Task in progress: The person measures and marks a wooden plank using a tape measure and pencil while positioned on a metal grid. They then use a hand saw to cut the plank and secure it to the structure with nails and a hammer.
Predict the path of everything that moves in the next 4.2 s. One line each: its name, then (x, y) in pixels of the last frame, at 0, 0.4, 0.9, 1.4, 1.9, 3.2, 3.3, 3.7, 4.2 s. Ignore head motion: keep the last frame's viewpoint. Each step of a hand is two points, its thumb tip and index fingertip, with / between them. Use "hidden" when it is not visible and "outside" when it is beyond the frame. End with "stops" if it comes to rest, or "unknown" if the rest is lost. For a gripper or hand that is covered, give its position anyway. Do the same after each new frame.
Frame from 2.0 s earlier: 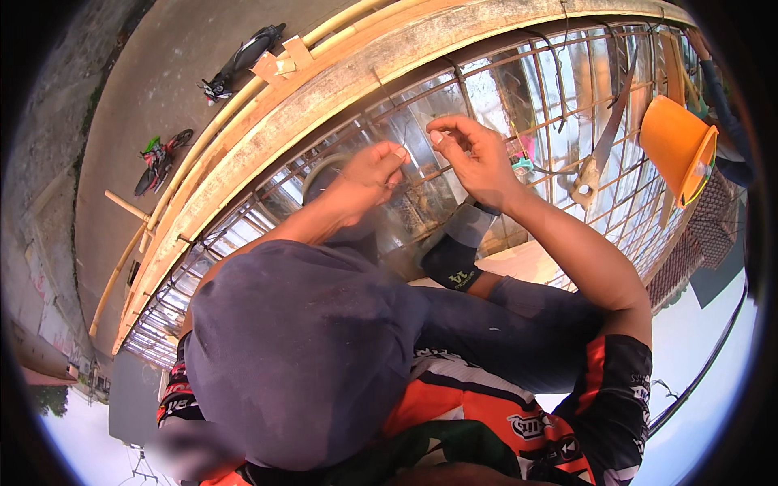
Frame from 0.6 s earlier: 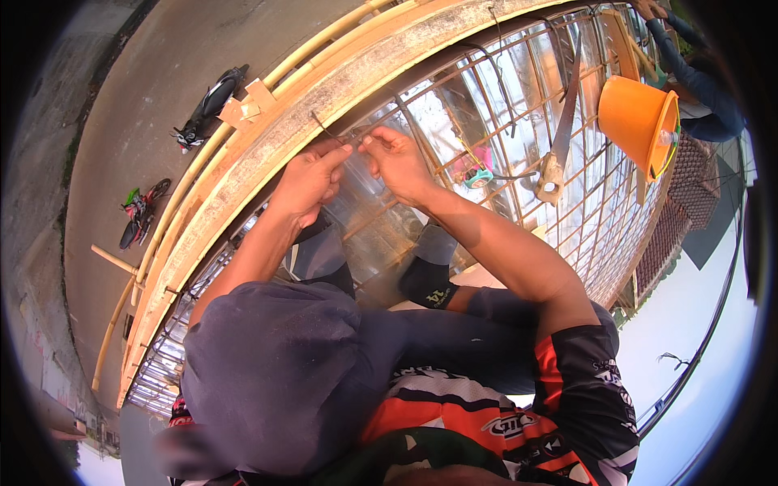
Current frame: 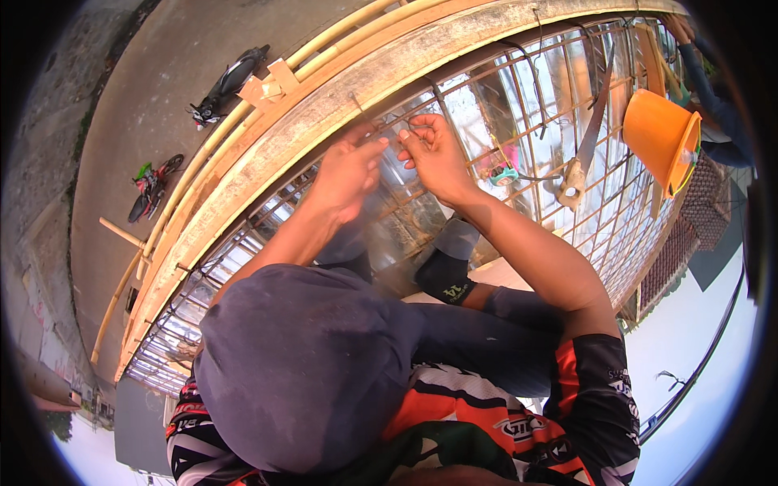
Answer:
thin metal tie wire: (389, 128) (382, 126) (370, 128) (377, 132) (374, 138) hidden hidden hidden hidden
left hand: (386, 140)/(381, 128) (391, 153)/(383, 130) (379, 146)/(381, 126) (373, 127)/(386, 131) (366, 125)/(379, 127) (565, 21)/outside (594, 18)/outside (586, 14)/outside (583, 10)/outside
right hand: (404, 132)/(409, 123) (416, 147)/(414, 124) (397, 161)/(400, 155) (409, 180)/(411, 172) (391, 175)/(394, 161) (610, 56)/(608, 52) (623, 40)/(622, 37) (624, 11)/(624, 10) (621, 7)/(619, 8)

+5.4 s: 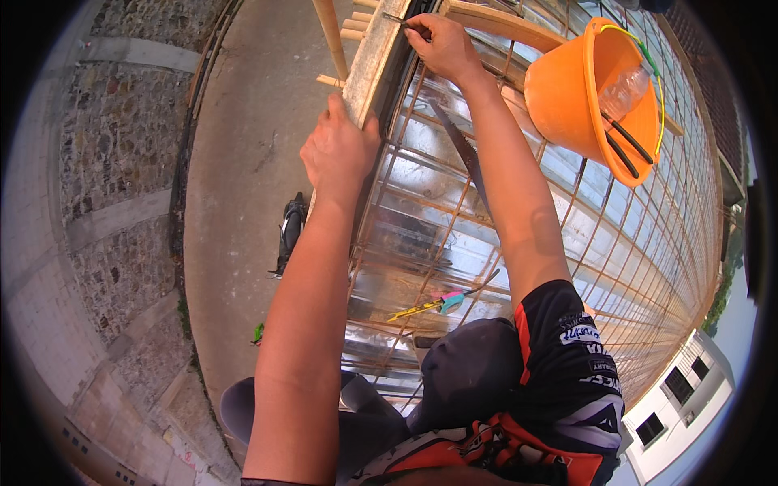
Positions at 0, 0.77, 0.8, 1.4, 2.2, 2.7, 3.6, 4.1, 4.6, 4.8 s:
right hand: (406, 31)/(411, 22) (422, 27)/(421, 25) (423, 27)/(421, 26) (425, 28)/(423, 21) (419, 27)/(418, 20) (412, 30)/(413, 27) (415, 24)/(414, 29) (417, 26)/(420, 20) (422, 21)/(420, 30) (414, 18)/(409, 35)

